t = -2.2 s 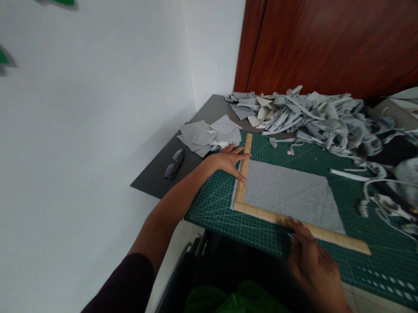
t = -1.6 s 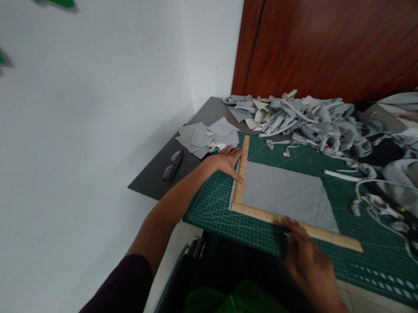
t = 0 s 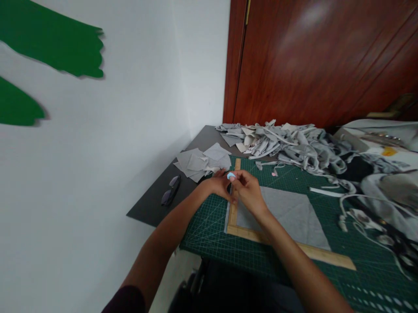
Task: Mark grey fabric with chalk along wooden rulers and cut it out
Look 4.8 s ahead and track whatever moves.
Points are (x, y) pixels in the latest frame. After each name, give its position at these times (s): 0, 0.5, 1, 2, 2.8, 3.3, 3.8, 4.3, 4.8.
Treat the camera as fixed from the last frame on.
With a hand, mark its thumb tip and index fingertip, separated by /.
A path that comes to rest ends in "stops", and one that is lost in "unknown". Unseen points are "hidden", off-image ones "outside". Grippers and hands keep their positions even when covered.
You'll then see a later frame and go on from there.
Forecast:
light blue tailor's chalk: (231, 176) (231, 188) stops
right hand: (231, 179)/(231, 180) (233, 189)/(231, 190) (238, 191)/(234, 184) (237, 196)/(235, 186) stops

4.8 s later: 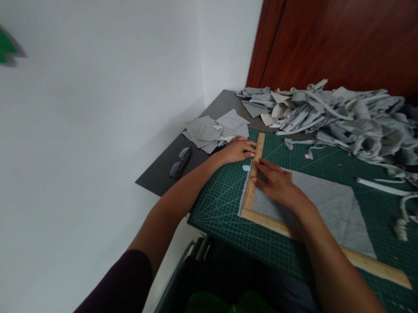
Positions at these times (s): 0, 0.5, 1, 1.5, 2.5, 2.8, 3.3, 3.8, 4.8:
left hand: (252, 154)/(258, 154) (252, 154)/(258, 155) (252, 154)/(257, 155) (252, 154)/(257, 154) (252, 155)/(257, 155) (252, 154)/(257, 155) (251, 154)/(256, 154) (249, 153)/(250, 154) (245, 158)/(249, 159)

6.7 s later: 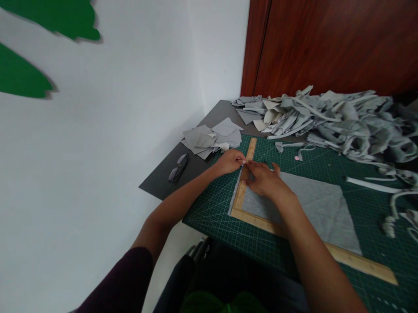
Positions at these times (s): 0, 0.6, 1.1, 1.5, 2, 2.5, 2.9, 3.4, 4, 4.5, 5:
light blue tailor's chalk: (244, 162) (243, 161) (242, 165) (240, 176) (236, 192) (231, 205) (232, 203) (236, 179) (243, 163) (243, 167) (237, 185)
left hand: (243, 162)/(246, 163) (243, 162)/(245, 167) (240, 166)/(241, 171) (237, 175)/(240, 180) (235, 191)/(238, 195) (232, 206)/(234, 210) (234, 204)/(235, 208) (235, 179)/(238, 180) (241, 162)/(244, 165) (241, 165)/(242, 171) (237, 184)/(240, 188)
right hand: (245, 179)/(243, 164) (245, 179)/(242, 165) (245, 179)/(242, 168) (246, 178)/(244, 174) stops

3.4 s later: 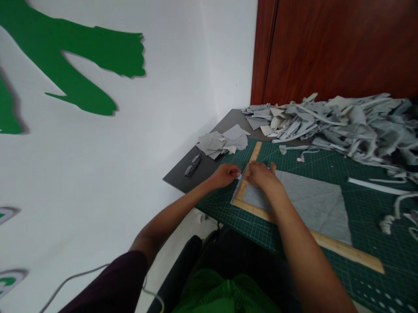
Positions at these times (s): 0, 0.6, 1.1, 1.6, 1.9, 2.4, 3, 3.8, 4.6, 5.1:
long wooden ruler: (303, 233) (303, 233) (303, 233) (303, 233) (303, 233) (303, 233) (303, 233) (303, 233) (303, 233) (293, 227)
light blue tailor's chalk: (239, 176) (247, 163) (246, 166) (240, 180) (236, 192) (230, 195) (236, 178) (236, 177) (249, 159) (322, 227)
left hand: (238, 175)/(241, 176) (245, 161)/(248, 165) (245, 164)/(246, 170) (240, 179)/(242, 183) (235, 190)/(238, 194) (230, 193)/(234, 194) (234, 177)/(237, 176) (234, 175)/(235, 173) (242, 181)/(243, 178) (265, 204)/(263, 202)
right hand: (249, 177)/(247, 171) (249, 173)/(246, 169) (248, 174)/(246, 170) (248, 177)/(247, 171) (249, 177)/(248, 171) (249, 177)/(248, 172) (249, 177)/(249, 168) (254, 174)/(253, 163) (248, 156)/(252, 158) (301, 226)/(309, 231)

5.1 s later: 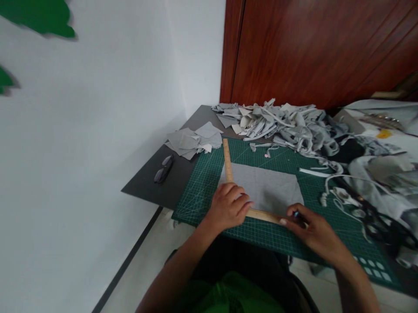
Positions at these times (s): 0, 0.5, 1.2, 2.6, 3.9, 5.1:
long wooden ruler: (269, 217) (268, 216) (270, 216) (272, 217) (273, 218) (257, 210)
left hand: (251, 203)/(248, 201) (265, 219)/(262, 213) (265, 219)/(261, 216) (265, 219)/(260, 217) (266, 220)/(261, 218) (262, 212)/(264, 212)
right hand: (281, 217)/(286, 219) (291, 224)/(286, 219) (291, 225)/(289, 225) (292, 226)/(291, 225) (296, 227)/(294, 225) (323, 229)/(313, 221)

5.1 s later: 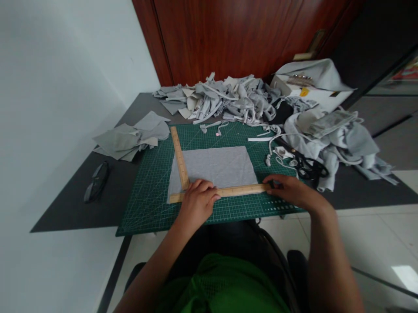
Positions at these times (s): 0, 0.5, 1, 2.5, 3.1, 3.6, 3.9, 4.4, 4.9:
short wooden ruler: (180, 157) (180, 157) (180, 157) (178, 152) (177, 158) (178, 147) (179, 148) (219, 138) (238, 147)
left hand: (218, 195)/(220, 194) (217, 194)/(220, 193) (217, 194)/(219, 192) (185, 174)/(188, 165) (184, 165)/(173, 162) (166, 165)/(161, 167) (167, 164)/(163, 161) (214, 149)/(210, 146) (243, 151)/(244, 156)
right hand: (269, 190)/(262, 186) (270, 190)/(264, 188) (269, 192)/(263, 187) (214, 215)/(219, 196) (214, 215)/(216, 198) (214, 215)/(217, 195) (215, 216)/(216, 201) (214, 216)/(217, 196) (213, 214)/(215, 204)

